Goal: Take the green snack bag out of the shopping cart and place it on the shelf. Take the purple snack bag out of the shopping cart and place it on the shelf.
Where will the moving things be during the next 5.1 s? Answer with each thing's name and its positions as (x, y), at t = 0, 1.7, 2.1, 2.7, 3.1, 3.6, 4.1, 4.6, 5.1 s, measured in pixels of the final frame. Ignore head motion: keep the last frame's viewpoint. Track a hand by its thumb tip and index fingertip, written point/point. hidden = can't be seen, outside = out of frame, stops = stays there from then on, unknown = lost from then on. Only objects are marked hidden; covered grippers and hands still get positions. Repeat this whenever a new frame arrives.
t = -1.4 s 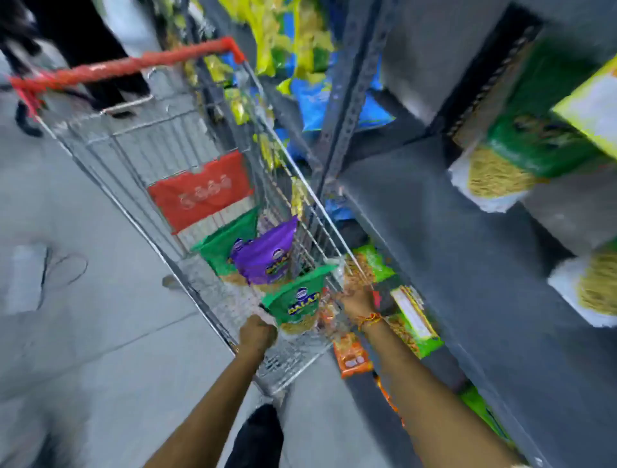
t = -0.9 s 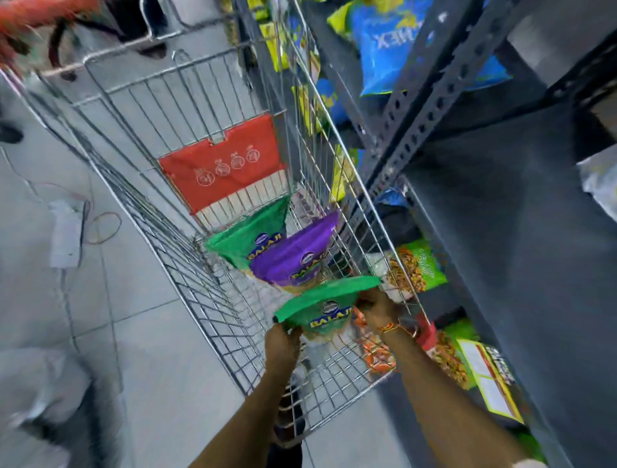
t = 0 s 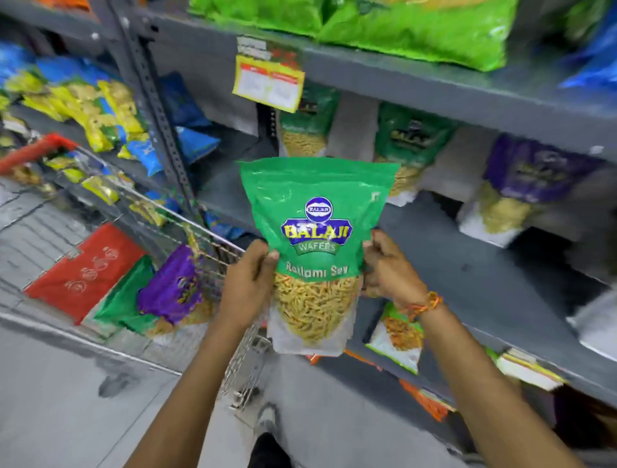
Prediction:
green Balaji Ratlami Sev bag: (316, 253) (267, 143) (274, 148) stops
purple Balaji Aloo Sev bag: (176, 292) (176, 292) (176, 292) (180, 290) (186, 288) (214, 213) (488, 224) (552, 260) (518, 259)
left hand: (276, 252)/(270, 269) (251, 141)/(252, 143) (223, 199)/(226, 198) (180, 327)/(168, 329) (176, 321)/(180, 324) (174, 238)/(182, 240) (414, 218)/(405, 239) (455, 242)/(449, 262) (444, 248)/(449, 262)
right hand: (362, 240)/(352, 241) (296, 153)/(303, 146) (265, 209)/(258, 214) (206, 279)/(204, 281) (209, 272)/(200, 277) (250, 224)/(247, 223) (532, 241)/(523, 251) (601, 278)/(588, 295) (550, 280)/(543, 293)

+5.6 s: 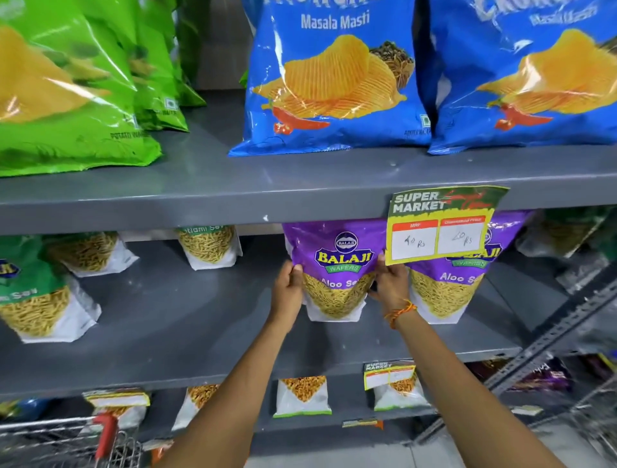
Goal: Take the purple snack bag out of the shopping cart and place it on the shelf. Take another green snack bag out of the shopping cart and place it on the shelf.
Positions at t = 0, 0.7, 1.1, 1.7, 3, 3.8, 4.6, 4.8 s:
green Balaji Ratlami Sev bag: outside outside outside outside (90, 406) (143, 340) (160, 278) (166, 277)
left hand: (299, 266)/(308, 269) (146, 333)/(151, 319) outside outside (26, 434)/(29, 459) (92, 364)/(98, 378) (135, 278)/(134, 283) (121, 284)/(129, 280)
right hand: (376, 259)/(371, 255) (200, 311)/(211, 299) outside outside (172, 360)/(165, 382) (206, 321)/(197, 337) (214, 264)/(204, 271) (204, 284)/(210, 269)

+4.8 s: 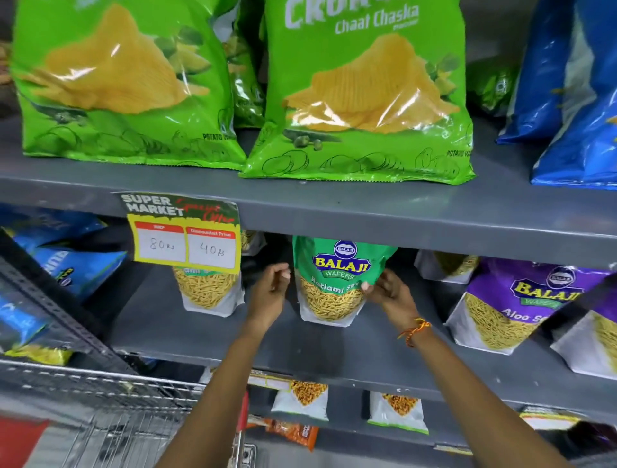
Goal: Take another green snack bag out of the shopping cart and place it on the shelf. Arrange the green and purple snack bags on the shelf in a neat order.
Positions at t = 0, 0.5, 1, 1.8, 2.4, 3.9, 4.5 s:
green Balaji Ratlami Sev bag: (208, 285) (201, 272) (198, 264) (206, 274) stops
purple Balaji Aloo Sev bag: (521, 304) (521, 304) (521, 304) (521, 304) (521, 304) (497, 299) (502, 297)
purple Balaji Aloo Sev bag: (593, 333) (593, 333) (593, 333) (593, 333) (593, 333) outside outside
left hand: (287, 274)/(292, 272) (203, 297)/(184, 263) (196, 302)/(184, 270) (227, 326)/(195, 286) (486, 344)/(437, 297) (494, 342)/(476, 306) (477, 339)/(444, 314)
right hand: (361, 289)/(364, 273) (340, 315)/(340, 279) (336, 323)/(330, 295) (373, 332)/(385, 293) outside outside outside

